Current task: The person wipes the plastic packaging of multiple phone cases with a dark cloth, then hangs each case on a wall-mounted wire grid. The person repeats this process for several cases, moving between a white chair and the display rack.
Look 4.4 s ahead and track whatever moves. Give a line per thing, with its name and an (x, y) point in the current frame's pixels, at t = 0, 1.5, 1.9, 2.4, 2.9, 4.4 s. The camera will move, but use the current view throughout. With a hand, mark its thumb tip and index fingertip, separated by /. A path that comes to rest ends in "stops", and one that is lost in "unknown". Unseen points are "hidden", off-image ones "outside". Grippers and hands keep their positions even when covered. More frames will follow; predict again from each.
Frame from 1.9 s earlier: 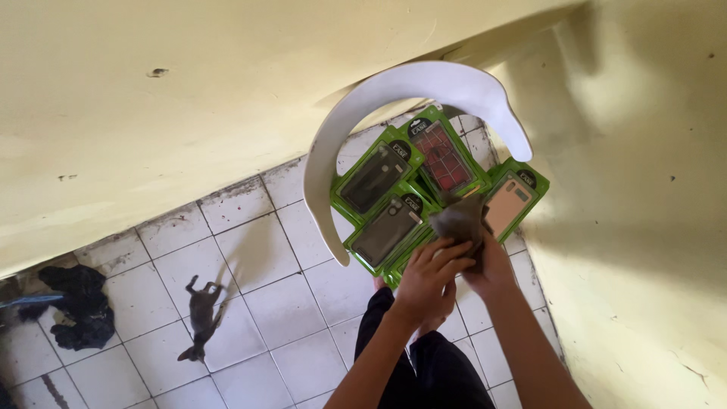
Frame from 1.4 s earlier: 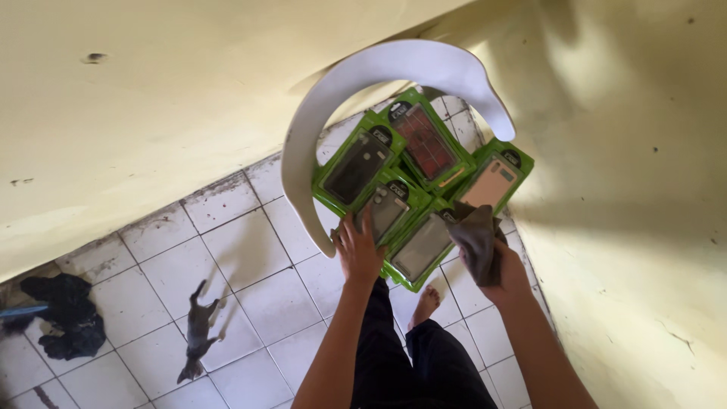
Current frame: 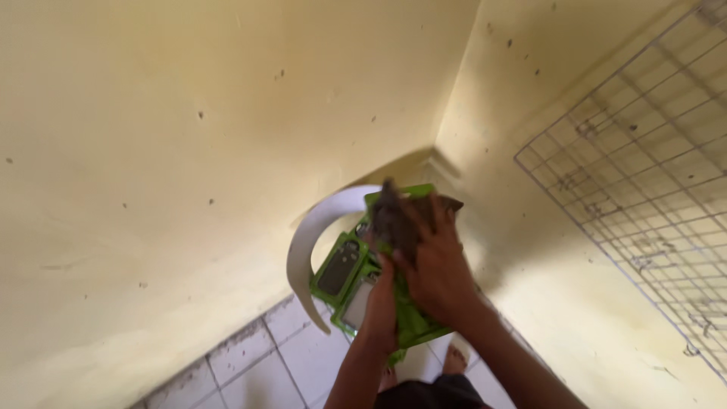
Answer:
dark cloth: (401, 220) (393, 271) (399, 330) (459, 293) (482, 264) (405, 281)
smoky translucent phone case in green packaging: (409, 273) (395, 284) (370, 268) (397, 280) (400, 280) (356, 328)
left hand: (378, 259)/(412, 254) (354, 250)/(392, 237) (330, 233)/(367, 223) (351, 247)/(371, 239) (398, 303)/(372, 263) (348, 344)/(334, 315)
right hand: (395, 257)/(393, 228) (383, 304)/(373, 260) (403, 358)/(384, 331) (453, 303)/(447, 285) (473, 268)/(475, 247) (408, 297)/(412, 289)

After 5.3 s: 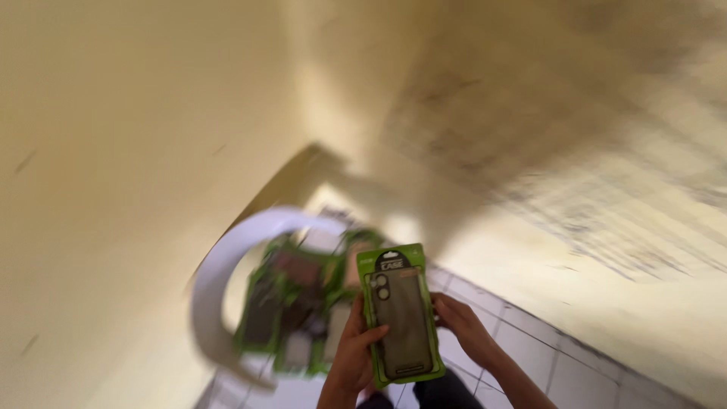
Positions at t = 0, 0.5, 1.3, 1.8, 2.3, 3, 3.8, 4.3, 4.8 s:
dark cloth: (304, 310) (304, 310) (304, 310) (304, 310) (304, 310) (304, 310) (339, 287) (390, 281) (385, 286)
smoky translucent phone case in green packaging: (401, 316) outside hidden hidden hidden hidden hidden hidden hidden
plain black phone case in green packaging: (261, 311) (261, 311) (261, 311) (261, 311) (261, 311) (261, 311) (261, 311) (282, 298) (288, 299)
left hand: (385, 329)/(369, 289) outside unknown
right hand: (440, 302)/(422, 299) outside unknown

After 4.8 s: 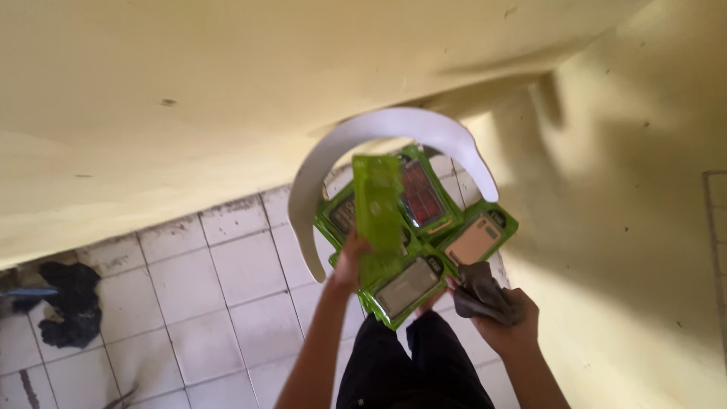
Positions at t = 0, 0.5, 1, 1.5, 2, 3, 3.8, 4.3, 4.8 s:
dark cloth: (483, 295) (530, 312) outside outside outside hidden (422, 344) (365, 224) (410, 303)
plain black phone case in green packaging: (378, 218) (467, 369) (418, 359) (432, 394) (405, 351) (441, 332) (255, 256) (319, 302) (428, 312)
left hand: (370, 243)/(370, 209) (430, 318)/(470, 292) (375, 308)/(445, 287) (383, 327)/(453, 307) (340, 284)/(433, 264) (386, 326)/(424, 278) (207, 273)/(233, 236) (294, 293)/(311, 282) (406, 286)/(421, 283)
right hand: (512, 289)/(467, 269) (479, 298)/(517, 241) outside/(418, 342) (452, 354)/(467, 301) outside outside (433, 309)/(430, 282) (375, 250)/(382, 217) (471, 309)/(472, 288)

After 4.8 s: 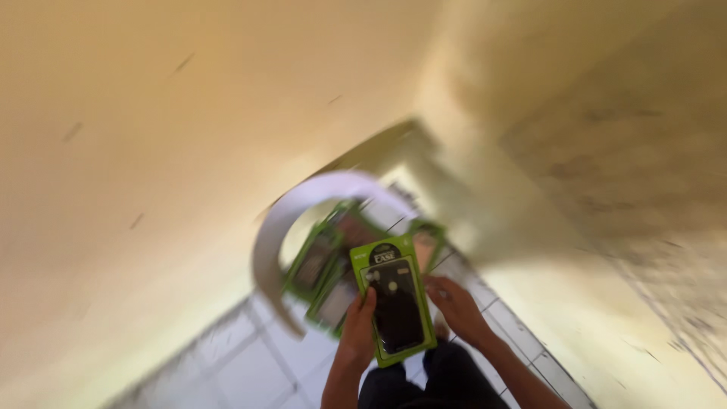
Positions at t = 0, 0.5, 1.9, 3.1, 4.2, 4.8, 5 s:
dark cloth: (364, 289) (442, 356) hidden hidden (373, 282) (393, 284) (395, 276)
plain black phone case in green packaging: (393, 300) outside hidden hidden hidden hidden hidden
left hand: (369, 287)/(385, 283) outside unknown
right hand: (431, 289)/(430, 276) outside unknown

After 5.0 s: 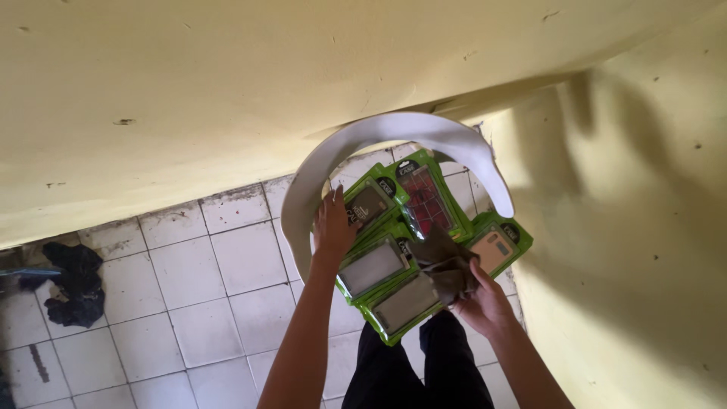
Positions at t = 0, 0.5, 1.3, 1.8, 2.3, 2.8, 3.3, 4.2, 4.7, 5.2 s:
dark cloth: (443, 267) (457, 266) outside outside outside outside (656, 400) outside outside (445, 383)
Keep Calm phone case in green packaging: (362, 207) (349, 206) (472, 307) (491, 354) (533, 395) outside outside outside (439, 334) (308, 291)
left hand: (358, 222)/(337, 184) (355, 227)/(349, 202) (408, 343)/(486, 315) (446, 396)/(511, 359) outside/(528, 372) outside outside/(505, 360) (487, 393)/(565, 404) (391, 302)/(469, 323) (241, 301)/(288, 265)
right hand: (473, 262)/(451, 251) (479, 268)/(465, 249) outside outside outside outside outside outside outside outside/(449, 388)

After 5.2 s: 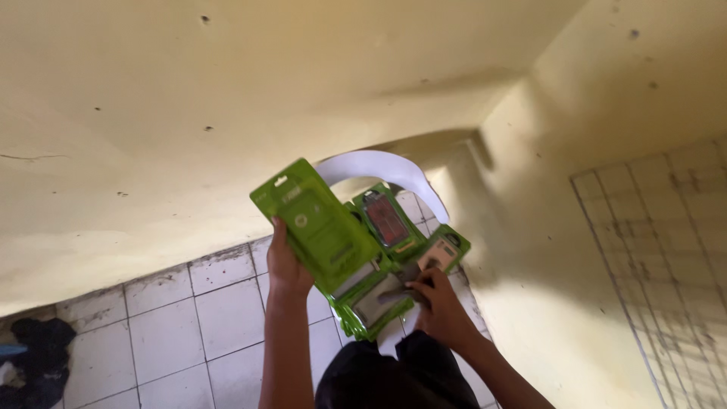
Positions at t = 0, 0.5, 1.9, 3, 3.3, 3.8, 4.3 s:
dark cloth: (407, 284) (364, 242) hidden hidden hidden hidden hidden
Keep Calm phone case in green packaging: (315, 225) (331, 281) outside hidden hidden hidden hidden
left hand: (277, 220)/(304, 205) (299, 269)/(324, 263) outside unknown
right hand: (424, 308)/(409, 285) (362, 252)/(364, 244) outside unknown

